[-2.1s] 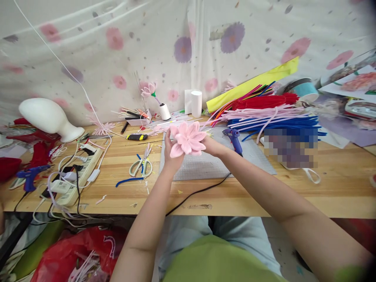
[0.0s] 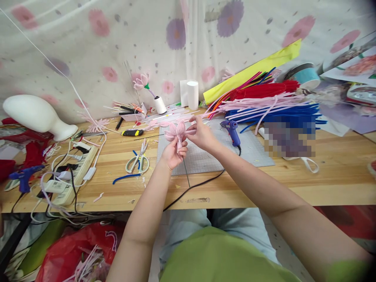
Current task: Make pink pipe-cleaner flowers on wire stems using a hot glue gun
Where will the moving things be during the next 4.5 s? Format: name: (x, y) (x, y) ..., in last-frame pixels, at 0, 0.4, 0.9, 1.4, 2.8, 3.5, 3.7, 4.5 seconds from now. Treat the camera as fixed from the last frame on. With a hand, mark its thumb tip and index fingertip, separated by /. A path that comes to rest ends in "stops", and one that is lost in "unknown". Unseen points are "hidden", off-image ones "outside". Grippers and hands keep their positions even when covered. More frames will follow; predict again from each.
pink pipe-cleaner flower on wire stem: (179, 133) (178, 134) (172, 126) (176, 132) (179, 134) (173, 133) stops
left hand: (178, 136)/(185, 138) (180, 138)/(186, 137) (178, 133)/(176, 139) (180, 143)/(174, 146) (183, 142)/(177, 147) (181, 139)/(177, 144) (181, 138)/(178, 143) (171, 137)/(176, 138)
right hand: (187, 135)/(188, 124) (187, 137)/(187, 126) (191, 124)/(193, 127) (188, 124)/(195, 131) (191, 121)/(197, 132) (189, 130)/(193, 134) (187, 127)/(192, 132) (185, 130)/(188, 139)

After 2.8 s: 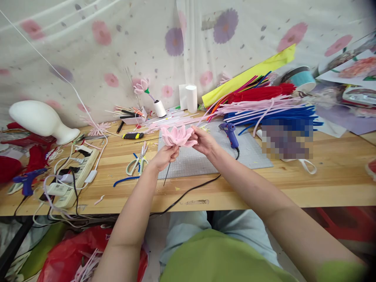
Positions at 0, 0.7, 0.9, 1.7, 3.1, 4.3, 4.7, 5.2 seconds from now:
pink pipe-cleaner flower on wire stem: (178, 137) (172, 136) (172, 136) (170, 135) (166, 131) (162, 127) (163, 128) (179, 128)
left hand: (182, 145)/(176, 150) (180, 142)/(177, 147) (180, 141)/(178, 146) (171, 140)/(176, 140) (169, 136)/(173, 139) (167, 128)/(170, 134) (169, 129)/(170, 136) unknown
right hand: (190, 124)/(195, 134) (188, 132)/(192, 137) (186, 130)/(190, 135) (184, 133)/(187, 142) (172, 141)/(171, 143) (192, 137)/(189, 138) (189, 138)/(188, 139) (181, 135)/(181, 141)

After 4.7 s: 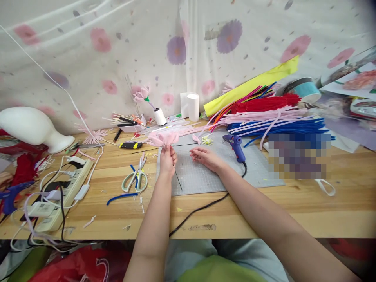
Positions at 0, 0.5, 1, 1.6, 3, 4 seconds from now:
pink pipe-cleaner flower on wire stem: (164, 140) (181, 140) (185, 141) (184, 143) (165, 144) (136, 153)
right hand: (192, 151)/(190, 151) (183, 148)/(183, 154) (187, 147)/(184, 151) (188, 150)/(186, 151) (193, 146)/(192, 153) (168, 137)/(170, 134)

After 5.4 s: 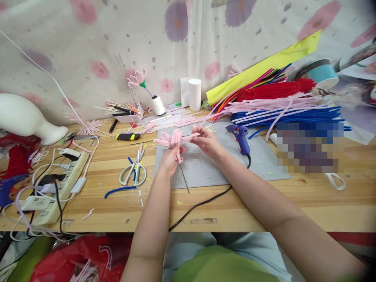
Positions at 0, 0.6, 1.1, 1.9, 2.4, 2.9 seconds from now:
pink pipe-cleaner flower on wire stem: (172, 140) (173, 141) (184, 136) (162, 133) (165, 142) (168, 148)
pink pipe-cleaner petal: (189, 138) (191, 139) (196, 137) (198, 146) (202, 145) (201, 148)
left hand: (179, 143)/(180, 145) (182, 145)/(186, 144) (190, 144)/(189, 148) (176, 142)/(174, 140) unknown
right hand: (193, 138)/(195, 132) (198, 138)/(198, 133) (196, 142)/(197, 135) (207, 139)/(202, 132) (209, 137)/(204, 131) (202, 137)/(200, 134)

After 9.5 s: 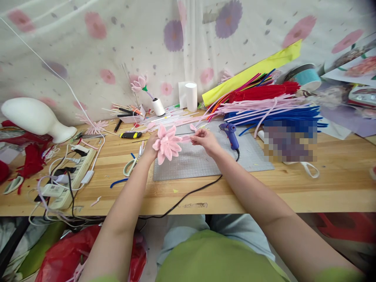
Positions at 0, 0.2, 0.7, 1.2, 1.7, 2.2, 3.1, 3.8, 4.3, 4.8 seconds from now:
pink pipe-cleaner flower on wire stem: (167, 143) (173, 152) (171, 148) stops
pink pipe-cleaner petal: (186, 139) (189, 136) (191, 137) (194, 144) stops
blue hot glue gun: (230, 132) (230, 132) (230, 132) (230, 132) (229, 130) (223, 138) (219, 141) stops
left hand: (163, 134)/(163, 137) (171, 145)/(172, 145) (153, 134)/(152, 123) (195, 141)/(196, 141) (194, 145)/(196, 144) (194, 146)/(197, 145) stops
right hand: (189, 137)/(197, 136) (196, 136)/(203, 135) (197, 139)/(202, 138) (201, 150)/(205, 147) (219, 137)/(226, 134) (218, 144)/(221, 148) (212, 145)/(216, 147) (212, 145)/(217, 147) (212, 145)/(215, 145) (213, 145)/(214, 144)

